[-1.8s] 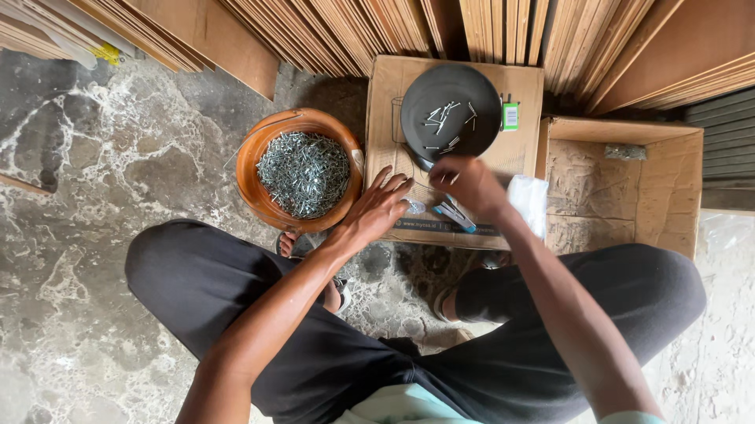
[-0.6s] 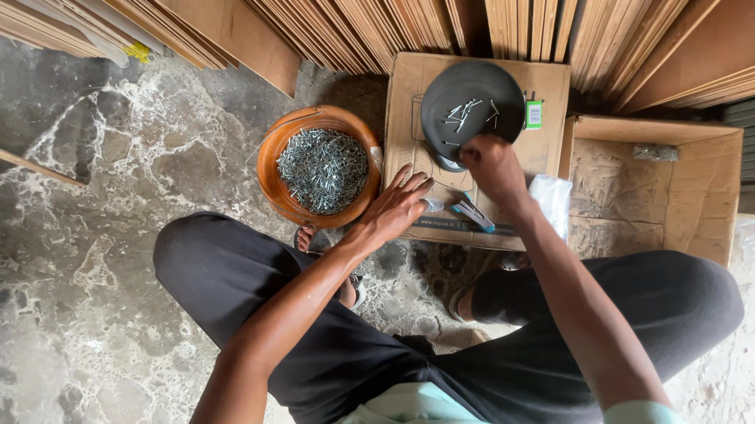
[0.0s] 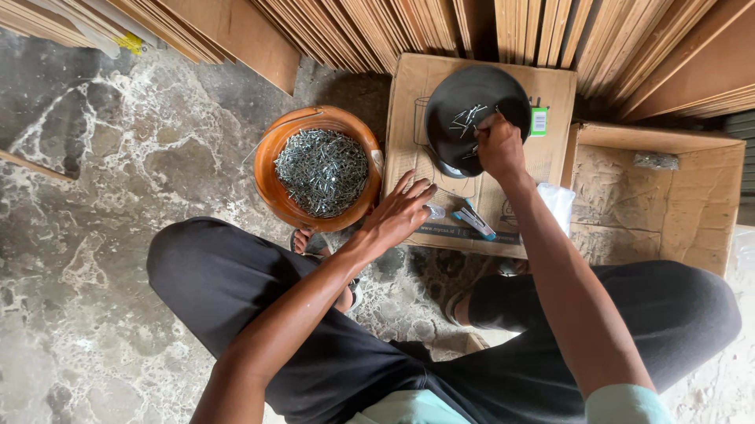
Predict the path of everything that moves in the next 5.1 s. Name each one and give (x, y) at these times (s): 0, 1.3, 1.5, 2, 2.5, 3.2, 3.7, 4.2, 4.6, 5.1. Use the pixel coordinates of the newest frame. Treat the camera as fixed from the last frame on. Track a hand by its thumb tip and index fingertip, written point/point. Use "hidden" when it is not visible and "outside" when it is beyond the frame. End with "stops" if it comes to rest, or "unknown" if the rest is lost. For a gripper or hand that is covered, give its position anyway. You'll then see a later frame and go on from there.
right hand: (478, 132)/(481, 129) (439, 213)/(433, 207) (439, 212)/(434, 207) (489, 161)/(491, 152) (475, 152)/(484, 144) (463, 195)/(458, 187) (437, 214)/(434, 208) (437, 212)/(435, 210) (446, 220)/(446, 218) (482, 163)/(485, 156)

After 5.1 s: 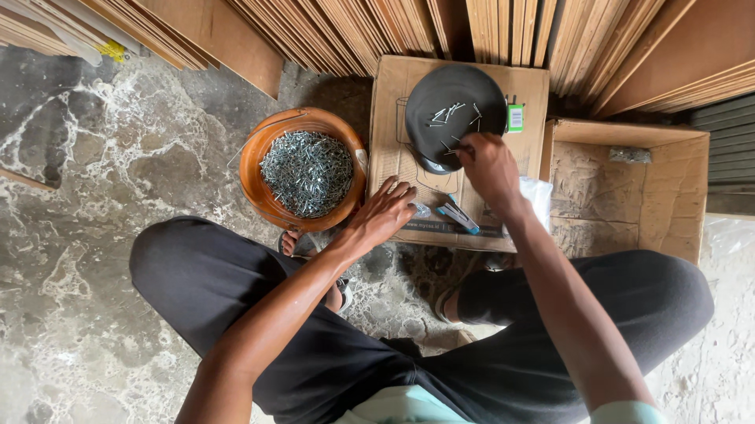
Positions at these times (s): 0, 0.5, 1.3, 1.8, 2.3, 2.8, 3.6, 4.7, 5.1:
right hand: (461, 156)/(464, 150) (449, 149)/(460, 139) (440, 194)/(443, 183) (421, 212)/(416, 205) (423, 210)/(421, 205) (456, 165)/(456, 161) (446, 155)/(455, 149) (421, 207)/(417, 200) (420, 210)/(419, 202)

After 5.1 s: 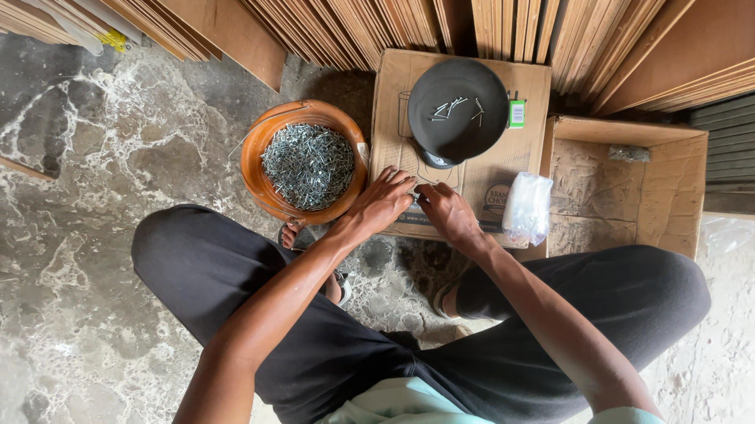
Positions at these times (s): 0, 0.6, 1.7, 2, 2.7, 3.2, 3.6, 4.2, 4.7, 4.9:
right hand: (421, 203)/(420, 195) (433, 182)/(435, 178) (443, 169)/(444, 168) (426, 200)/(427, 199) (424, 200)/(426, 203) (454, 118)/(455, 111) (435, 124)/(443, 114) (441, 189)/(449, 174) (422, 210)/(419, 205) (418, 209)/(415, 205)

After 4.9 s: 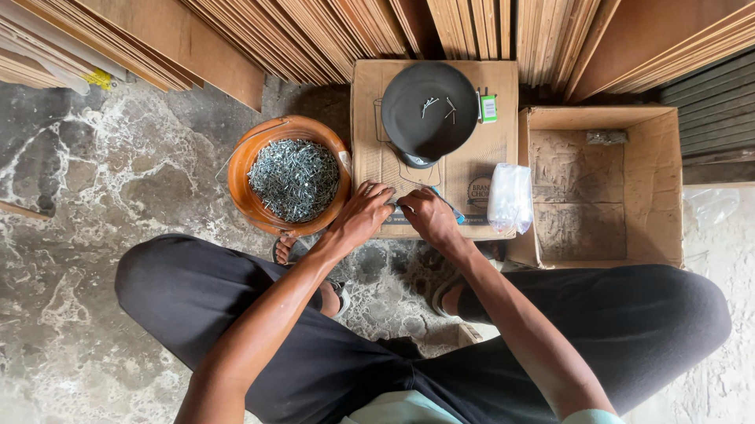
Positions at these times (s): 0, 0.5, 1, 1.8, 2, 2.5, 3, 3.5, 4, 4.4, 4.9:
small silver screw: hidden hidden hidden hidden (408, 124) (408, 124) (408, 124) (405, 152) (403, 178) hidden hidden
right hand: (402, 209)/(400, 205) (408, 212)/(404, 209) (432, 128)/(435, 118) (436, 108)/(440, 113) (438, 124)/(439, 125) (403, 196)/(398, 194) (407, 173)/(405, 168) (416, 141)/(419, 138) (412, 187)/(408, 181) (404, 203)/(400, 200) (420, 163)/(417, 160)

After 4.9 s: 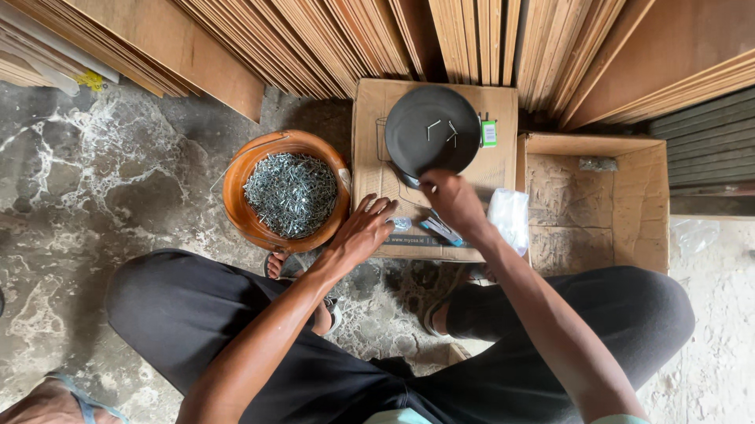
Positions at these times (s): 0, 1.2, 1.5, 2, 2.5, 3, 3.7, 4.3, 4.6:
left hand: (391, 231)/(384, 237) (388, 226)/(388, 221) (377, 225)/(378, 227) (388, 230)/(381, 238) (388, 231)/(383, 238) (391, 232)/(390, 237) (390, 227)/(388, 227) stops
right hand: (422, 188)/(420, 184) (420, 133)/(435, 133) (423, 161)/(430, 159) (403, 228)/(414, 223) (405, 220)/(414, 223) (414, 203)/(417, 205) (452, 136)/(452, 144) (452, 134)/(468, 124) (441, 142)/(452, 131)

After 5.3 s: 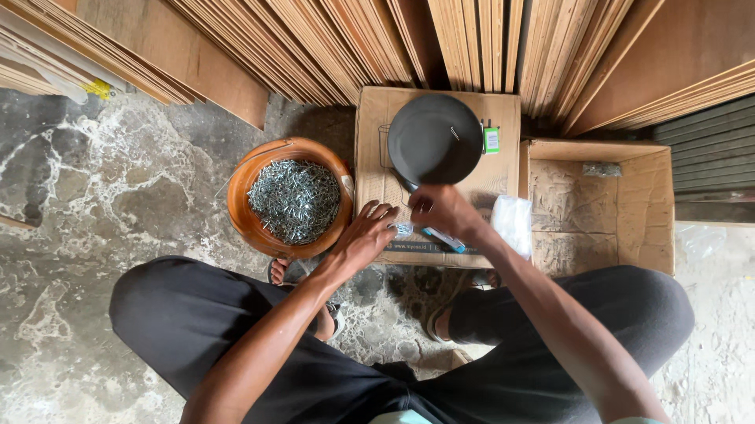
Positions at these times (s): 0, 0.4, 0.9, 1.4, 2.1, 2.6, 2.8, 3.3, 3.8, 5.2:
right hand: (410, 220)/(411, 207) (401, 234)/(404, 230) (407, 233)/(407, 230) (458, 146)/(456, 145) (456, 132)/(457, 134) (451, 142)/(455, 143) (436, 150)/(451, 148) (404, 236)/(405, 230) (409, 237)/(409, 238) (407, 244)/(411, 251)

